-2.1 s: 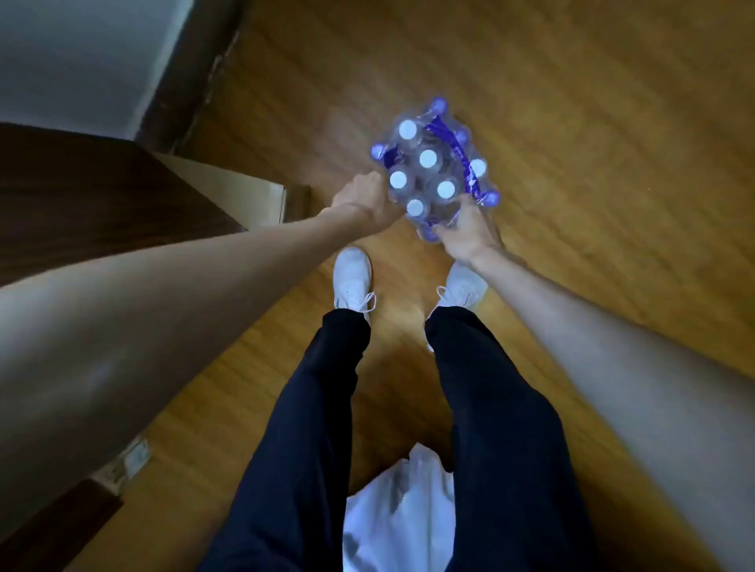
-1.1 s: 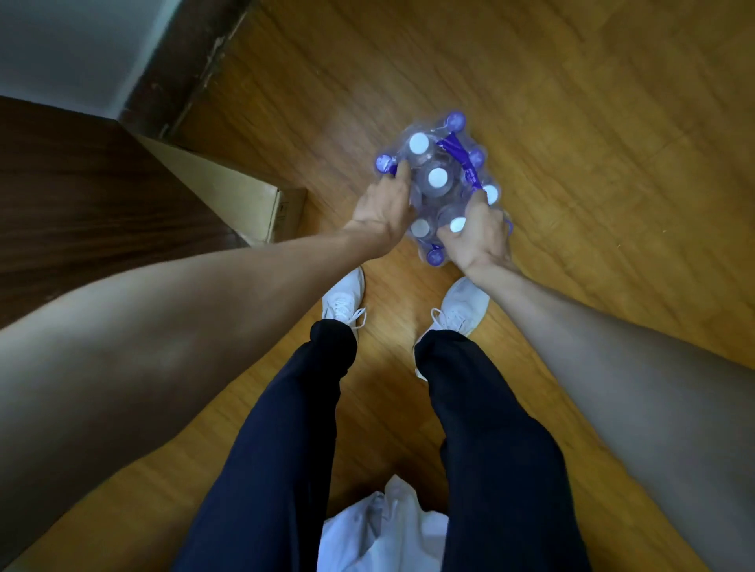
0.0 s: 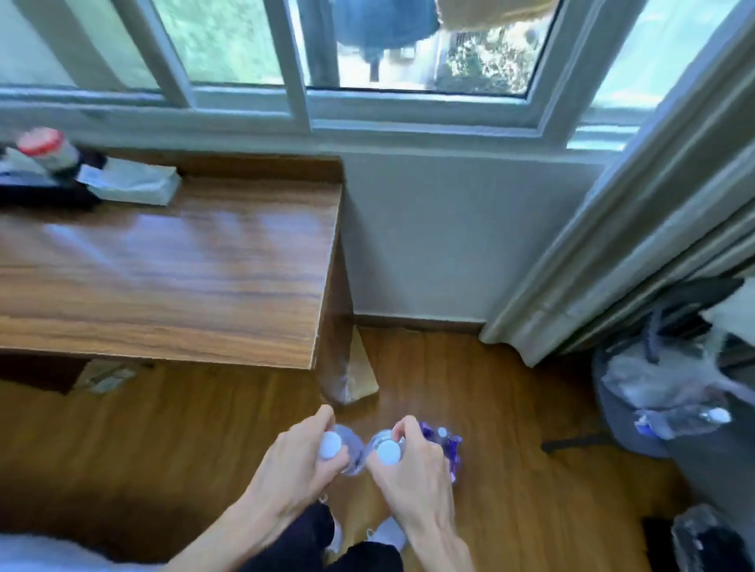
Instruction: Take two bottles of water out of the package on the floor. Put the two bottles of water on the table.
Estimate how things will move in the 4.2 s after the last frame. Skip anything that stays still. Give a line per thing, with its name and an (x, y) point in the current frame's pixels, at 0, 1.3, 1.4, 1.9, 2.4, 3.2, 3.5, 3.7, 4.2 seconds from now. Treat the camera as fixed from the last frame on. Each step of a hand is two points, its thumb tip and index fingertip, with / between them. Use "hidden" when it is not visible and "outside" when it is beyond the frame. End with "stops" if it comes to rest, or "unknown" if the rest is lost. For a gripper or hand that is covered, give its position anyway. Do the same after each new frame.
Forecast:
clear water bottle with white cap and blue label: (342, 449) outside outside outside outside outside outside outside hidden
clear water bottle with white cap and blue label: (386, 449) outside outside outside outside (3, 191) (3, 191) (3, 191) hidden
left hand: (348, 450)/(330, 442) outside outside outside outside outside outside (32, 212)/(57, 190) (175, 336)/(215, 316)
right hand: (375, 449)/(392, 442) outside outside outside outside outside outside/(4, 166) (38, 218)/(89, 212) (190, 383)/(232, 385)

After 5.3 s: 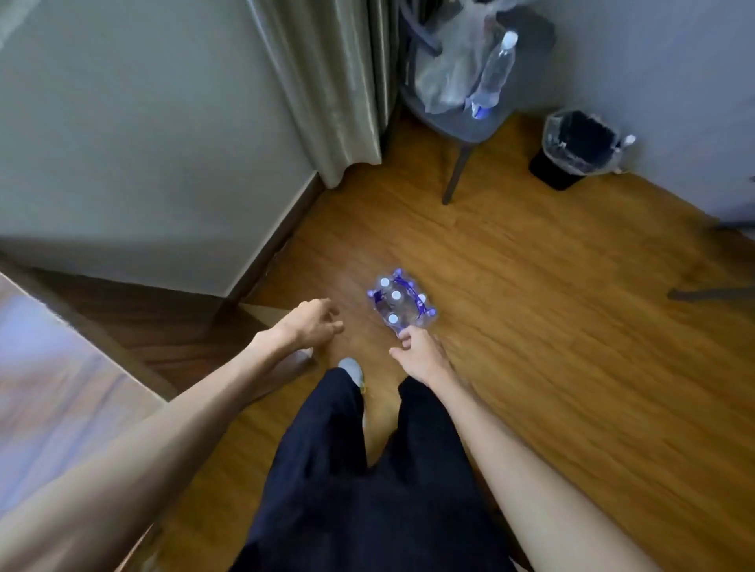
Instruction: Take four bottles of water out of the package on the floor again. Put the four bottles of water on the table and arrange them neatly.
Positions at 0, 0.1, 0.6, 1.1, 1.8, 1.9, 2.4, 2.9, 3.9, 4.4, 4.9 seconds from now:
clear water bottle with white cap and blue label: (396, 300) (396, 300) (396, 300) (397, 294) (385, 285) (381, 279) (316, 326) outside outside outside outside
clear water bottle with white cap and blue label: (394, 321) (394, 321) (394, 321) (399, 320) (403, 297) (402, 293) (366, 302) outside outside outside outside
left hand: (343, 325)/(336, 319) (356, 317)/(350, 313) (388, 296)/(382, 297) (401, 292)/(394, 280) (389, 290)/(376, 282) (387, 287)/(372, 279) (328, 308)/(291, 318) outside outside outside outside
right hand: (390, 349)/(399, 338) (399, 339)/(407, 334) (399, 313)/(401, 313) (388, 310)/(392, 307) (397, 299)/(405, 290) (394, 296)/(401, 286) (340, 307)/(348, 280) outside outside outside outside

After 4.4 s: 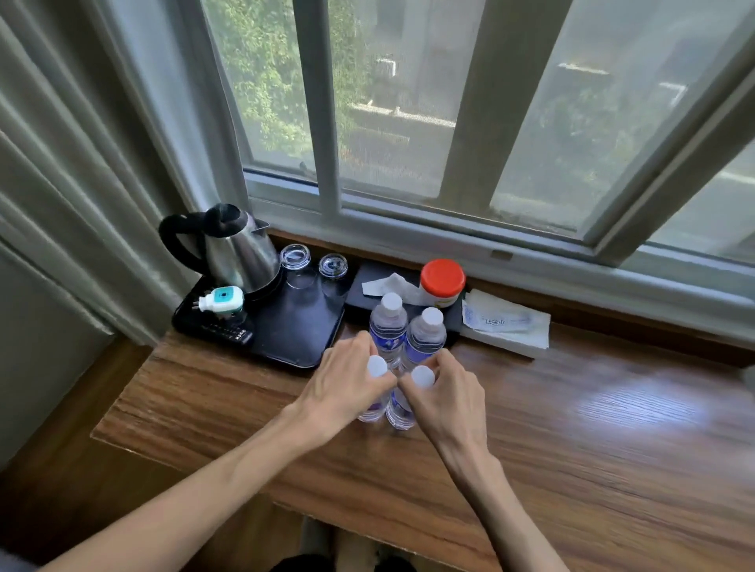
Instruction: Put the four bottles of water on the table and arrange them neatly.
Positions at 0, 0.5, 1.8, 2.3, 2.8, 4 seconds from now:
clear water bottle with white cap and blue label: (374, 394) (373, 372) (375, 367) (360, 373) (262, 311) (288, 263)
clear water bottle with white cap and blue label: (408, 400) (408, 379) (415, 381) (404, 387) (309, 322) (318, 275)
left hand: (393, 366)/(372, 357) (395, 348)/(379, 340) (391, 397)/(382, 352) (383, 398)/(365, 361) (281, 337)/(268, 306) (297, 286)/(280, 268)
right hand: (401, 371)/(422, 376) (412, 353)/(428, 355) (391, 405)/(428, 373) (382, 400)/(413, 376) (289, 340)/(321, 315) (297, 285)/(326, 278)

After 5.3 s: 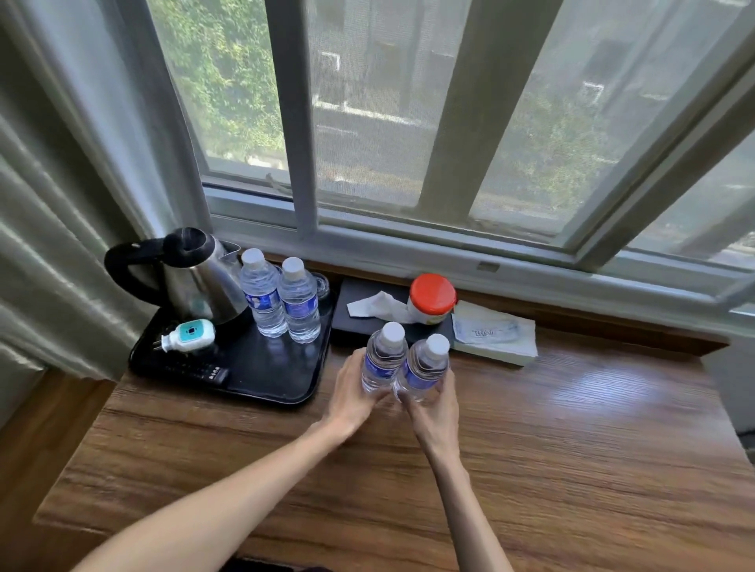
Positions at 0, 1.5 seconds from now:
clear water bottle with white cap and blue label: (382, 361) (249, 327)
clear water bottle with white cap and blue label: (422, 369) (283, 337)
left hand: (409, 387)/(384, 357) (266, 350)/(243, 334)
right hand: (394, 389)/(431, 361) (264, 349)/(293, 338)

